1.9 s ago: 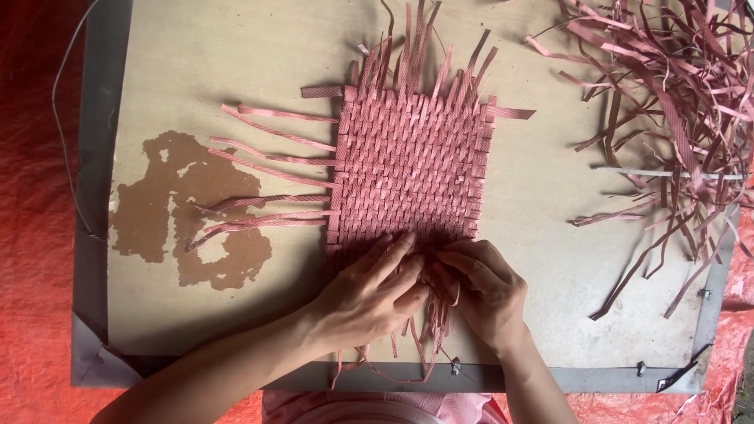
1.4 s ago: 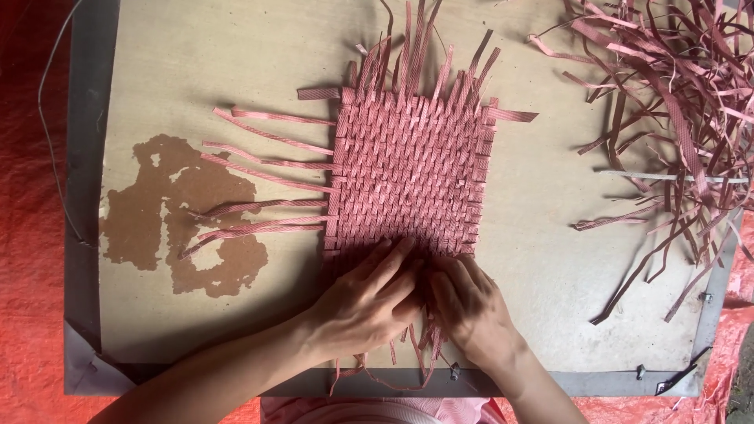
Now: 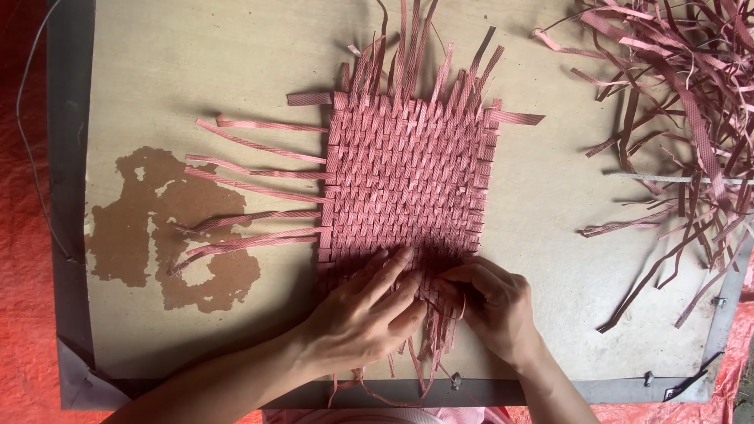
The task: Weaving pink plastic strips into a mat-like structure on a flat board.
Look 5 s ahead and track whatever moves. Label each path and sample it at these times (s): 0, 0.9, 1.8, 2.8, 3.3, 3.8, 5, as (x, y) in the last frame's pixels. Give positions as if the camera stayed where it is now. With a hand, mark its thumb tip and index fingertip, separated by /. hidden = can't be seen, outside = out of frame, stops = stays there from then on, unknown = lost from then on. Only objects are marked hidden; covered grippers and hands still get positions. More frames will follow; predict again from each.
left hand: (410, 323)/(420, 304) (415, 289)/(424, 272) (416, 283)/(416, 278) (418, 287)/(417, 264) (412, 296)/(413, 277) (407, 296)/(422, 268) (409, 293)/(409, 285)
right hand: (443, 284)/(444, 280) (460, 293)/(471, 292) (458, 268)/(425, 268) (488, 301)/(455, 295) (441, 302)/(442, 297) (424, 297)/(434, 294) (434, 282)/(441, 287)

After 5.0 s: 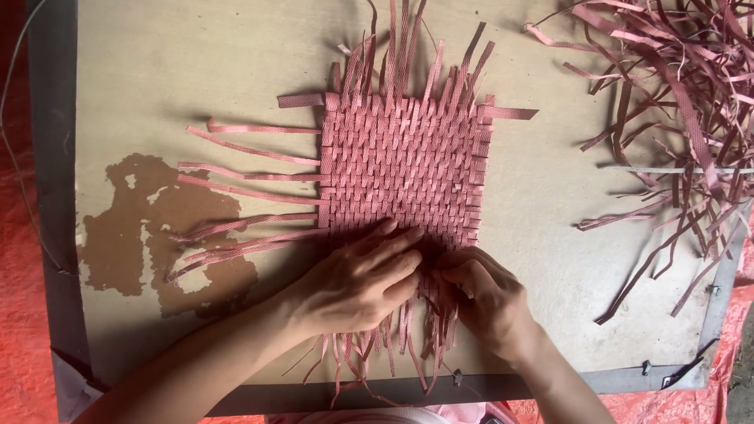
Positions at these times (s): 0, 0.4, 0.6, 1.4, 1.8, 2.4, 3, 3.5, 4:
pink woven mat: (402, 200) (404, 202) (400, 203) (396, 204) (447, 245) (413, 271) (405, 273) (394, 268) (393, 271)
short pink plastic strip: hidden hidden hidden (529, 324) (659, 322) (559, 267) (495, 237) (480, 222) (457, 229)
left hand: (413, 287)/(413, 280) (408, 278)/(413, 270) (410, 276)/(418, 261) (452, 224)/(499, 208) (505, 204)/(515, 208) (487, 235)/(461, 163) (448, 219)/(445, 195) (431, 219)/(437, 172) (441, 227)/(441, 186)
right hand: (438, 275)/(446, 279) (435, 278)/(437, 292) (432, 280)/(444, 294) (531, 347)/(531, 338) (656, 344)/(677, 323) (577, 270)/(562, 266) (511, 244)/(503, 245) (494, 228)/(489, 234) (461, 230)/(462, 226)

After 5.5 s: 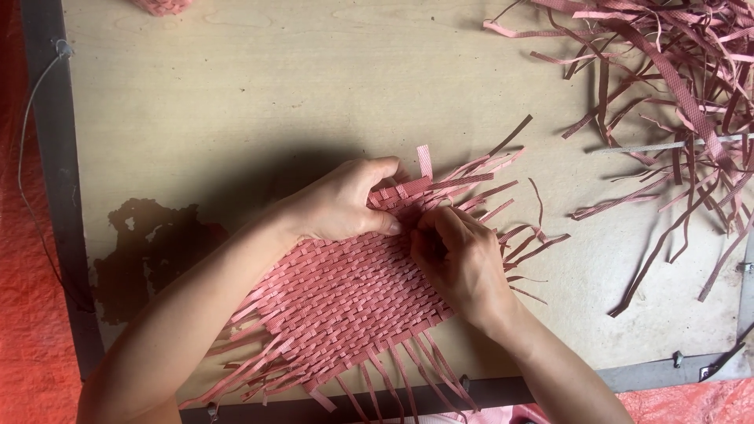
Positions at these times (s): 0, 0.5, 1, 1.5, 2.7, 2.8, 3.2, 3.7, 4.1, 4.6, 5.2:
short pink plastic strip: hidden hidden hidden hidden hidden hidden (350, 282) (340, 265) (372, 254) (367, 259) (365, 254)
left hand: (414, 232)/(427, 192) (416, 236)/(425, 194) (408, 232)/(417, 195) (413, 228)/(415, 192) (409, 218)/(401, 194) (409, 214)/(400, 197) (404, 220)/(397, 206) (391, 223)/(411, 192) (395, 217)/(404, 191) (394, 222)/(388, 206) (400, 224)/(385, 211)
right hand: (415, 234)/(423, 231) (414, 237)/(423, 234) (419, 228)/(418, 228) (416, 229)/(423, 226) (400, 248)/(402, 245) (396, 255)/(398, 255) (352, 295)/(347, 312) (379, 258)/(363, 248) (375, 282)/(378, 276) (426, 243)/(425, 223) (418, 255)/(412, 236)

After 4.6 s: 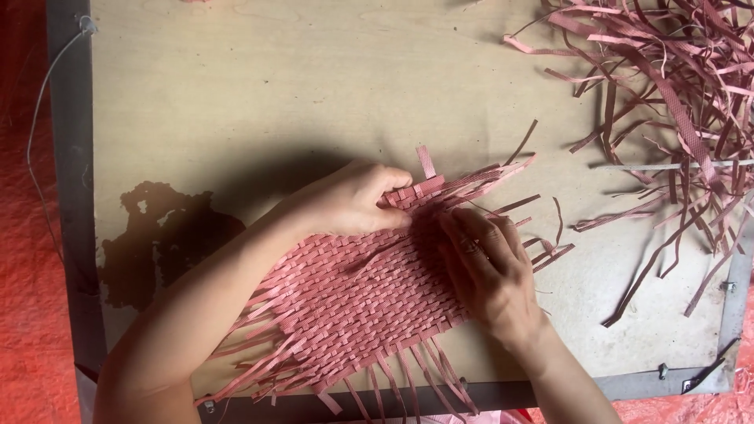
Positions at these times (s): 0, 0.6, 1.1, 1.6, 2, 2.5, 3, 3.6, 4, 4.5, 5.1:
left hand: (407, 219)/(401, 203) (413, 220)/(398, 207) (400, 211)/(400, 208) (399, 211)/(403, 209) (394, 212)/(408, 207) (380, 222)/(406, 196) (390, 222)/(407, 195) (390, 222)/(406, 195) (390, 221)/(406, 193) (379, 225)/(408, 184) (379, 231)/(402, 187)
right hand: (441, 239)/(442, 219) (432, 250)/(427, 231) (406, 258)/(400, 260) (422, 243)/(426, 254) (395, 237)/(411, 248) (396, 239)/(408, 242) (395, 230)/(412, 236) (395, 229)/(413, 238) (397, 227)/(410, 235) (391, 237)/(398, 238) (395, 226)/(400, 232)

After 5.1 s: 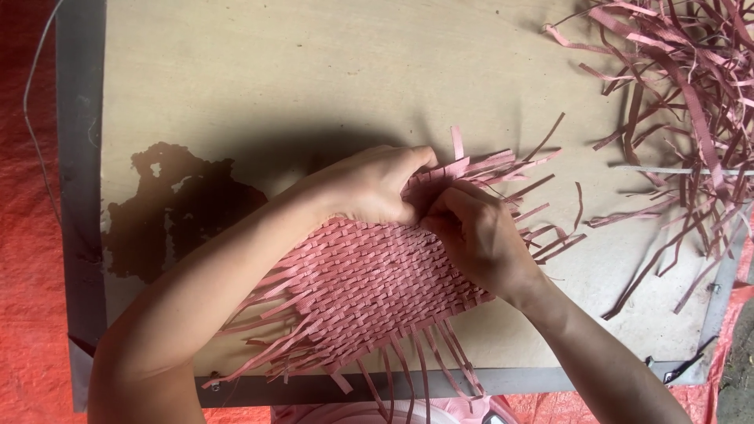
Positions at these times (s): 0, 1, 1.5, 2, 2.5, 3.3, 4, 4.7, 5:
left hand: (411, 218)/(433, 175) (406, 226)/(445, 177) (406, 223)/(458, 181) (416, 209)/(453, 179) (409, 215)/(448, 169) (405, 218)/(435, 185) (399, 214)/(437, 183) (395, 212)/(435, 174) (400, 204)/(433, 177)
right hand: (424, 215)/(429, 221) (436, 229)/(436, 226) (424, 226)/(430, 228) (414, 222)/(419, 230) (431, 246)/(422, 239) (436, 229)/(439, 227) (428, 223)/(431, 229) (428, 220)/(432, 224) (420, 215)/(422, 223)

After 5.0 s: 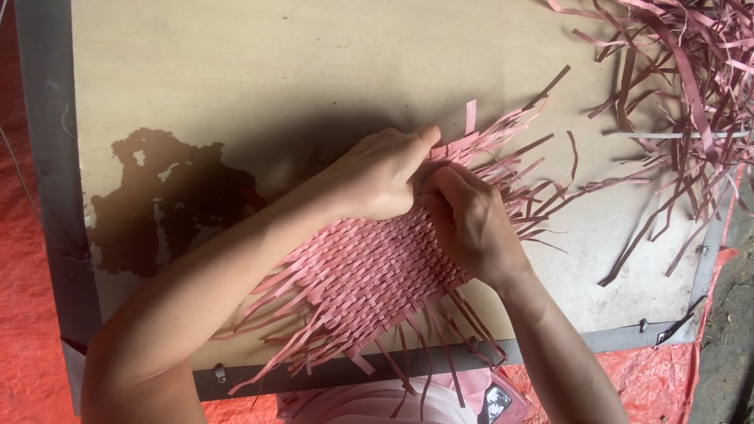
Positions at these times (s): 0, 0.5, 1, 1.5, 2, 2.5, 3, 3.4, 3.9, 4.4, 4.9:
pink woven mat: (386, 247) (391, 244) (390, 244) (390, 244) (391, 243) (391, 246) (393, 249) (400, 250) stops
left hand: (399, 181)/(431, 152) (403, 177)/(434, 143) (400, 181)/(436, 137) (403, 175)/(437, 135) (401, 180)/(440, 135) (402, 178)/(437, 138) (401, 195)/(447, 145) (392, 195)/(451, 149) (400, 193)/(461, 149) stops
right hand: (420, 191)/(422, 199) (423, 194)/(429, 192) (424, 195)/(433, 195) (420, 197)/(420, 196) (425, 191)/(423, 189) (421, 192)/(421, 184) (431, 196)/(436, 196) (439, 196)/(438, 200) (438, 196)/(444, 197) (440, 194)/(443, 192) (434, 200)/(438, 202)

